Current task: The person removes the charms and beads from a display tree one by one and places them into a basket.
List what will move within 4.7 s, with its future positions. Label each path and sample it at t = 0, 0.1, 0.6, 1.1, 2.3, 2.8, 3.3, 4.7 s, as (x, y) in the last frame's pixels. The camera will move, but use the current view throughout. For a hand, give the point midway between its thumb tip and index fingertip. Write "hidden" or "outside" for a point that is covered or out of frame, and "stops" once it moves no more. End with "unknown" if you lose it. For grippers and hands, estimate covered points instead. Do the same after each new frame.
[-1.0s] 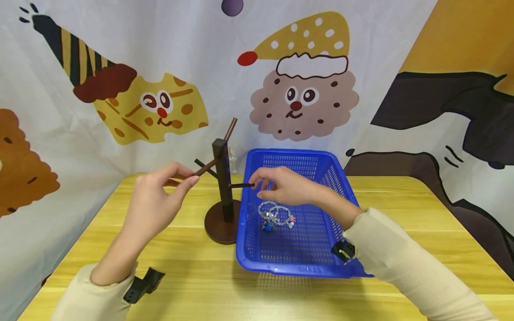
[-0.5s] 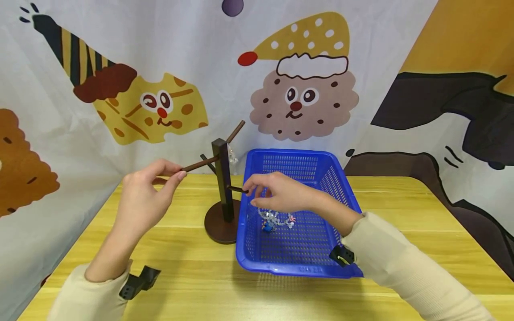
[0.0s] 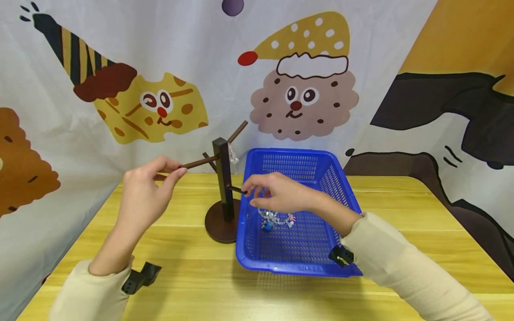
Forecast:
clear bead bracelet with charm: (233, 156) (233, 156) (233, 156) (233, 156) (233, 156) (232, 165) (240, 161) (276, 162)
left hand: (183, 170) (182, 167) (177, 156) (178, 150) stops
right hand: (248, 200) (246, 202) (228, 210) (220, 211) (228, 177) (231, 178) (242, 174) (277, 161)

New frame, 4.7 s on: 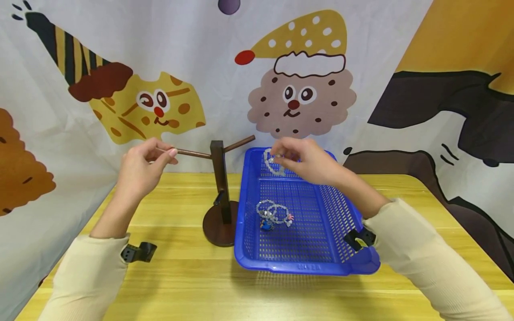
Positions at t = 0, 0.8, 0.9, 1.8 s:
clear bead bracelet with charm: (274, 161) (280, 184) (280, 186) (278, 218)
right hand: (275, 160) (281, 181) (281, 183) (282, 194)

